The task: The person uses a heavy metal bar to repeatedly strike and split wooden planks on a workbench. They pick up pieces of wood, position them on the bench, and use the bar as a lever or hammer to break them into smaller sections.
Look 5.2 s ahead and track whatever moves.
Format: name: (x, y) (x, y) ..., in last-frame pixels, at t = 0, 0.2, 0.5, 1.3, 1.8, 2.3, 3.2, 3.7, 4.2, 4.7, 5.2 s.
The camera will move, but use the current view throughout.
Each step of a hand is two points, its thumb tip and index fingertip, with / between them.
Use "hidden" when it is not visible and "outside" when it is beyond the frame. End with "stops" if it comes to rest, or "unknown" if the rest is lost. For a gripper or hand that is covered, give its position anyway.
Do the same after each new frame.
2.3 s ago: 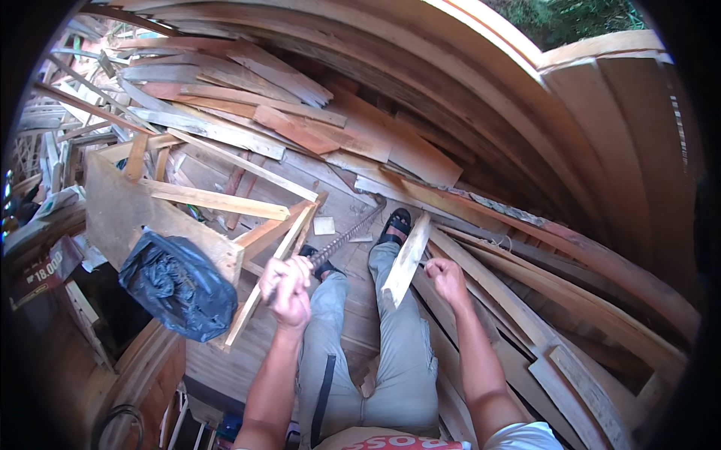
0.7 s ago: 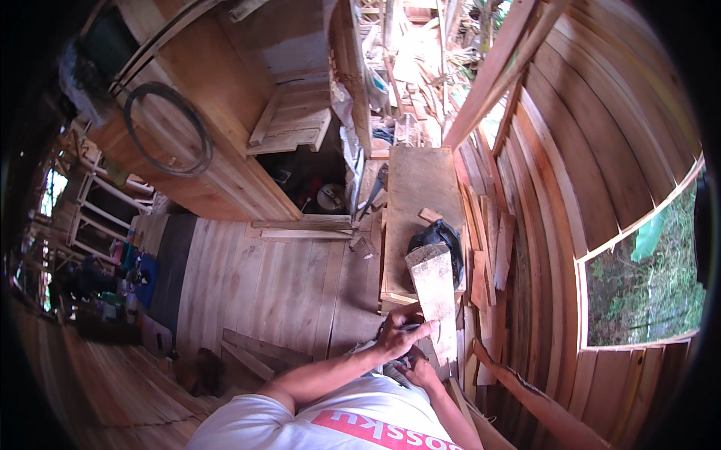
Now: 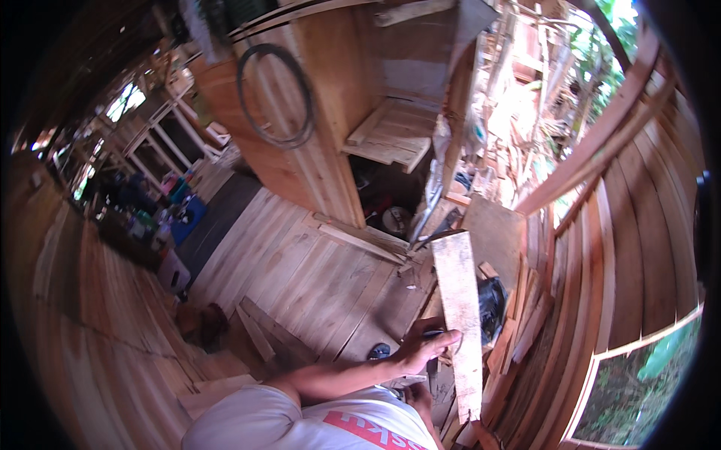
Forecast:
ribbed steel crowbar: (431, 362) (431, 367) (411, 340) (410, 351) (451, 361) (479, 351) (473, 314) (470, 317) (457, 324) (468, 317) (458, 322)
pale wooden plank with nails: (461, 321) (458, 311) (414, 264) (323, 203) (379, 236) (422, 271) (426, 294) stops
left hand: (458, 333)/(462, 334) (450, 329)/(455, 321) (406, 282)/(416, 279) (318, 204)/(322, 209) (380, 217)/(384, 224) (417, 282)/(419, 275) (429, 295)/(416, 293) stops
right hand: (406, 388)/(416, 384) (421, 373)/(444, 363) (411, 346)/(417, 346) (405, 365)/(412, 374) (435, 371)/(435, 384) (466, 363)/(467, 375) (479, 331)/(479, 339) (477, 335)/(477, 342) (468, 346)/(471, 348) (475, 333)/(477, 340) (468, 345)/(472, 347)

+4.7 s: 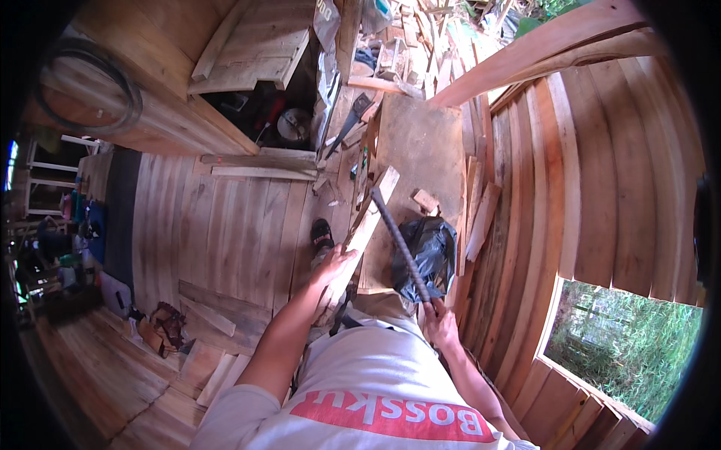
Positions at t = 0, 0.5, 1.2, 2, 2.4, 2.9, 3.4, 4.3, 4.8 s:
ribbed steel crowbar: (415, 276) (403, 281) (422, 270) (421, 277) (403, 283) (416, 279) (416, 277) (401, 283) (414, 273)
right hand: (428, 301)/(431, 299) (422, 313)/(426, 308) (434, 310)/(438, 305) (431, 317)/(435, 311) (419, 316)/(423, 308) (427, 309)/(430, 306) (427, 315)/(430, 311) (419, 317)/(423, 311) (424, 308)/(429, 304)

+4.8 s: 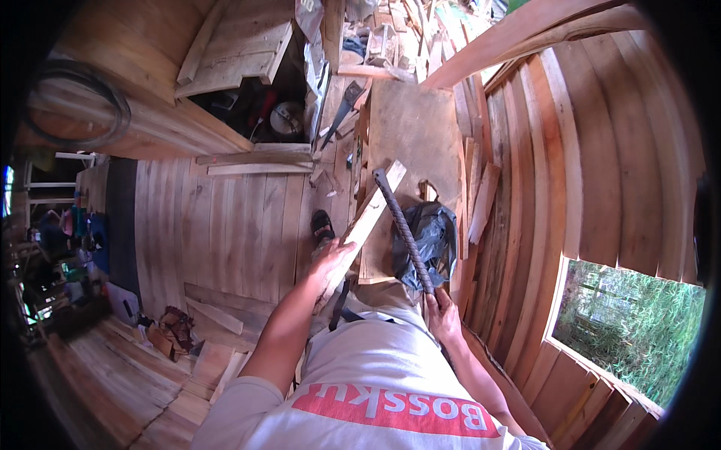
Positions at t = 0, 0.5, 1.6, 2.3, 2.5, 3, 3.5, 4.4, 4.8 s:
ribbed steel crowbar: (417, 261) (427, 265) (400, 170) (384, 154) (392, 157) (400, 168) (388, 156) stops
pale wooden plank with nails: (359, 233) (361, 231) (282, 302) (272, 328) (269, 335) (265, 333) (262, 292) (301, 263) (264, 298)
left hand: (350, 249)/(342, 242) (358, 243)/(345, 238) (295, 325)/(283, 312) (281, 348)/(277, 351) (279, 357)/(274, 361) (277, 346)/(275, 349) (271, 319)/(255, 313) (295, 301)/(268, 280) (277, 324)/(248, 307)
right hand: (428, 296)/(433, 292) (437, 296)/(440, 295) (420, 183)/(419, 182) (393, 160)/(392, 153) (396, 165)/(394, 157) (403, 177)/(403, 166) (366, 223)/(366, 210) (331, 251)/(327, 259) (284, 309)/(288, 311)

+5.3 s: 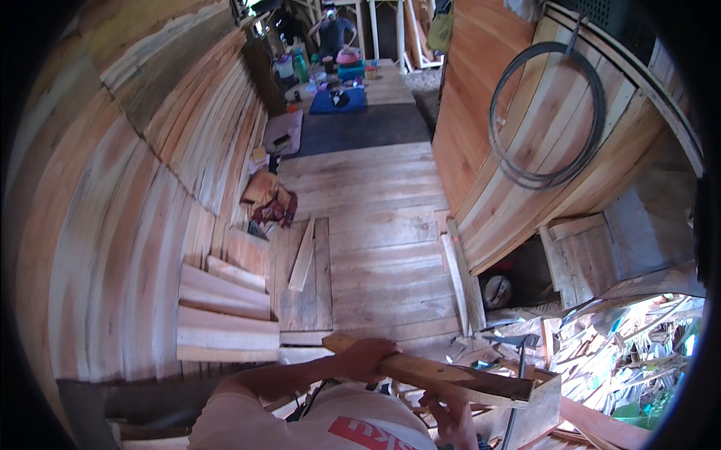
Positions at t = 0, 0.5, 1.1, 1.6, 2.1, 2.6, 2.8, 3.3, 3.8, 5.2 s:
pale wooden plank with nails: (428, 372) (409, 344) (395, 334) (443, 307) (472, 263) (491, 244) (485, 221) (440, 193) (430, 193) (516, 332)
left hand: (383, 377)/(398, 353) (365, 345)/(381, 322) (345, 338)/(356, 315) (365, 320)/(381, 298) (424, 287)/(428, 277) (465, 273)/(469, 259) (463, 260)/(469, 248) (438, 221)/(445, 212) (438, 195)/(443, 187) (487, 366)/(495, 356)
right hand: (432, 403)/(427, 398) (404, 375)/(398, 363) (384, 358)/(378, 349) (411, 336)/(405, 329) (475, 286)/(474, 275) (499, 261)/(495, 254) (489, 242)/(482, 241) (445, 225)/(440, 226) (446, 214)/(440, 215) (525, 367)/(515, 363)

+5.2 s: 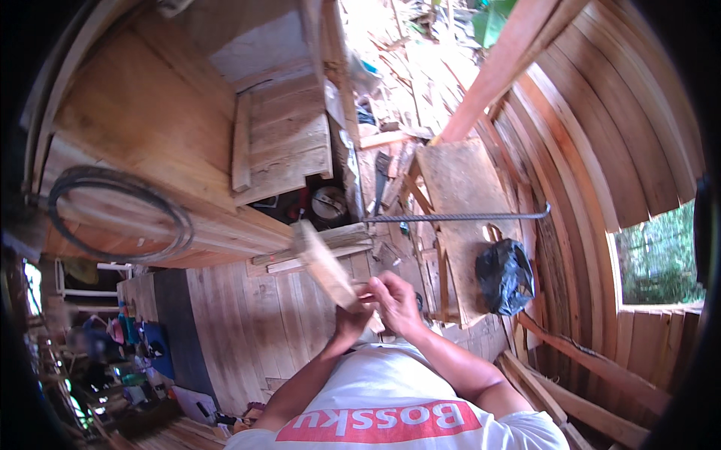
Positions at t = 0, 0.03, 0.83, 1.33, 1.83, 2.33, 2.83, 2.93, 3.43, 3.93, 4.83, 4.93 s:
ribbed steel crowbar: (460, 217) (460, 217) (460, 222) (458, 223) (454, 221) (448, 231) (465, 286) (466, 299) (480, 304) (470, 325) (471, 315) (470, 319)
pale wooden plank with nails: (335, 279) (331, 276) (287, 333) (306, 363) (310, 378) (307, 365) (354, 314) (348, 310) (407, 284) (409, 288) (415, 288) (416, 287)
left hand: (378, 304)/(369, 289) (373, 299)/(367, 288) (297, 351)/(282, 337) (316, 386)/(302, 374) (320, 397)/(303, 385) (316, 377)/(310, 367) (352, 327)/(350, 314) (349, 316)/(348, 309) (411, 282)/(409, 284) (392, 297)/(379, 301) (401, 299)/(384, 301) (403, 297)/(386, 299)
right hand: (376, 279)/(370, 288) (375, 277)/(367, 287) (464, 216)/(461, 226) (465, 220)/(467, 230) (479, 224)/(474, 216) (465, 241)/(468, 236) (489, 315)/(494, 316) (486, 334)/(494, 343) (477, 345)/(473, 362) (481, 355)/(477, 372) (480, 356)/(485, 367) (478, 355)/(484, 366)

